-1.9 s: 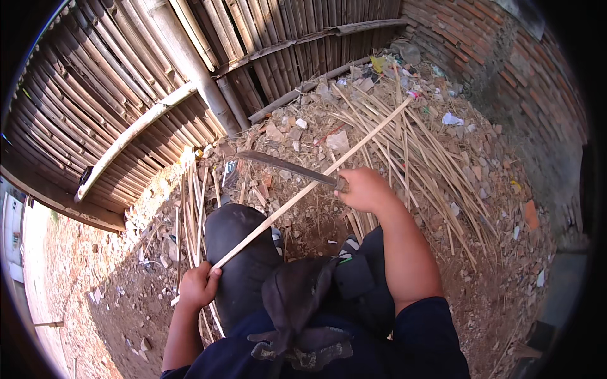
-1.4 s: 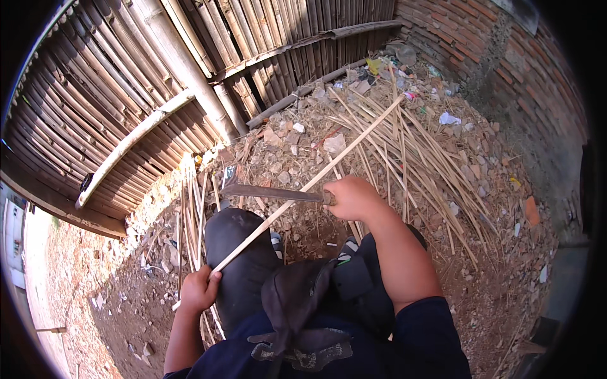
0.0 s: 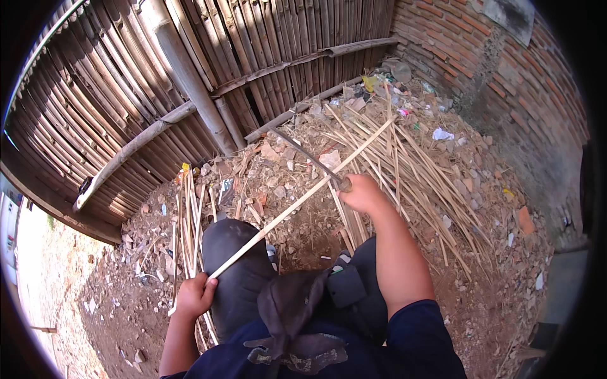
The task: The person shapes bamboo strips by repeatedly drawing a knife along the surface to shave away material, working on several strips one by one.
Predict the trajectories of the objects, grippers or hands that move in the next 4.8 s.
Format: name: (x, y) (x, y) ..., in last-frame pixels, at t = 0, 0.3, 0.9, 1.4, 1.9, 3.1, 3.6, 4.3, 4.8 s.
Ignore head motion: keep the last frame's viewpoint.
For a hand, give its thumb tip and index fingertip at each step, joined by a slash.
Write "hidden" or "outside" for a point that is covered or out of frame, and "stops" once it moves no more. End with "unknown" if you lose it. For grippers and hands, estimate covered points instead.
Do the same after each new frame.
long-bladed knife: (309, 156) (281, 191) (280, 191) (276, 197) (278, 203) (325, 175) (329, 172) (306, 172) (298, 176)
long thin bamboo strip: (286, 212) (286, 210) (284, 210) (277, 206) (277, 210) (277, 220) stops
right hand: (338, 195)/(343, 182) (327, 210)/(328, 198) (323, 214)/(323, 202) (323, 210)/(324, 202) (325, 216)/(327, 204) (332, 206)/(337, 193) (337, 204)/(340, 190) (339, 202)/(341, 187) (333, 207)/(336, 194)

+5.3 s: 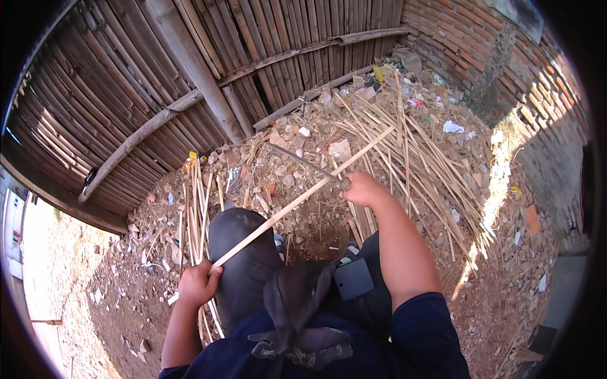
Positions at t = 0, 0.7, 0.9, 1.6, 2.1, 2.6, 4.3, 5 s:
long-bladed knife: (309, 165) (301, 161) (285, 186) (288, 177) (288, 177) (329, 141) (336, 137) (347, 121)
long thin bamboo strip: (285, 210) (288, 204) (289, 204) (290, 203) (292, 198) (290, 203) (285, 203) (292, 195)
right hand: (342, 195)/(345, 181) (339, 196)/(341, 184) (333, 205)/(333, 191) (334, 198)/(335, 187) (335, 198)/(334, 187) (355, 180)/(359, 169) (354, 179)/(356, 169) (362, 168)/(371, 159)

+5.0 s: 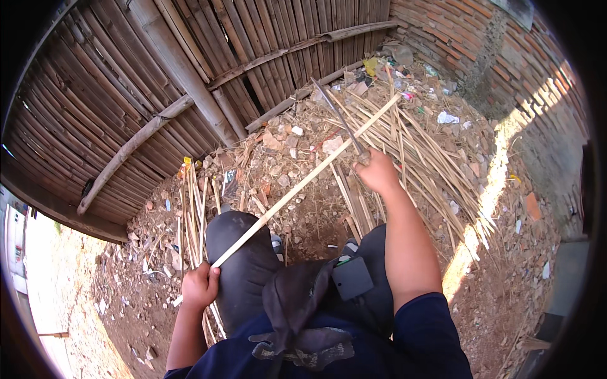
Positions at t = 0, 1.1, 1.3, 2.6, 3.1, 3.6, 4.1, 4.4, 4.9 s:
long-bladed knife: (340, 118) (294, 168) (278, 187) (302, 158) (289, 182) (281, 180) (269, 189) (292, 159) (272, 177)
long thin bamboo strip: (288, 196) (277, 203) (278, 206) (275, 210) (277, 207) (276, 206) (275, 208) (276, 211) (272, 205)
left hand: (217, 268)/(208, 278) (212, 278)/(205, 288) (210, 279)/(204, 288) (206, 274)/(197, 282) (210, 276)/(203, 287) stops
right hand: (357, 166)/(366, 156) (333, 194)/(333, 184) (327, 205)/(326, 191) (338, 191)/(339, 179) (333, 200)/(338, 190) (332, 199)/(330, 185) (325, 201)/(324, 189) (330, 191)/(330, 181) (320, 202)/(319, 191)

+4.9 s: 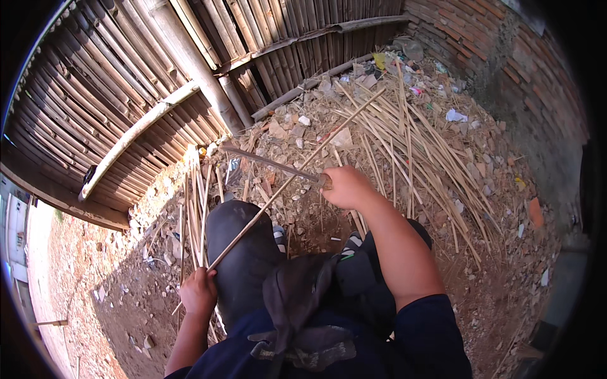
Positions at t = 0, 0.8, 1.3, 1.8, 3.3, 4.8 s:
long-bladed knife: (278, 165) (281, 167) (279, 176) (278, 159) (280, 174) (305, 150)
right hand: (327, 193)/(326, 182) (327, 190)/(330, 177) (325, 197)/(328, 183) (314, 194)/(319, 178) (324, 200)/(325, 184) (333, 184)/(336, 171)

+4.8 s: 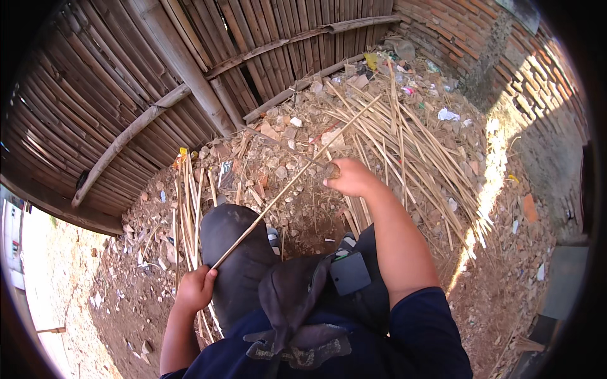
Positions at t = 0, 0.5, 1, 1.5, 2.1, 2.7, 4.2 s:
long-bladed knife: (295, 153) (278, 167) (273, 171) (268, 178) (277, 172) (273, 171) (272, 179)
right hand: (324, 186)/(327, 173) (320, 197)/(320, 181) (318, 196)/(320, 181) (318, 198)/(321, 181) (321, 198)/(323, 182) (320, 197)/(323, 180) (321, 201)/(323, 185)

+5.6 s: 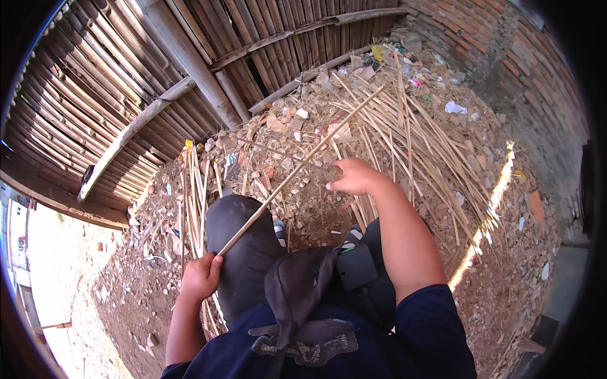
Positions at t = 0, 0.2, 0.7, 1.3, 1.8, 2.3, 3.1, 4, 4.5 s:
long-bladed knife: (288, 156) (278, 168) (275, 169) (271, 175) (282, 161) (301, 144) (276, 172) (293, 148) (300, 147)
long thin bamboo strip: (280, 188) (280, 188) (281, 189) (280, 190) (279, 192) (276, 195) (278, 194) (277, 193) (279, 201)
right hand: (328, 188)/(332, 173) (324, 194)/(327, 178) (324, 193)/(325, 175) (319, 195)/(322, 179) (324, 186)/(329, 172) (331, 178)/(334, 160) (322, 193)/(325, 176) (331, 183)/(335, 166) (335, 182)/(342, 167)

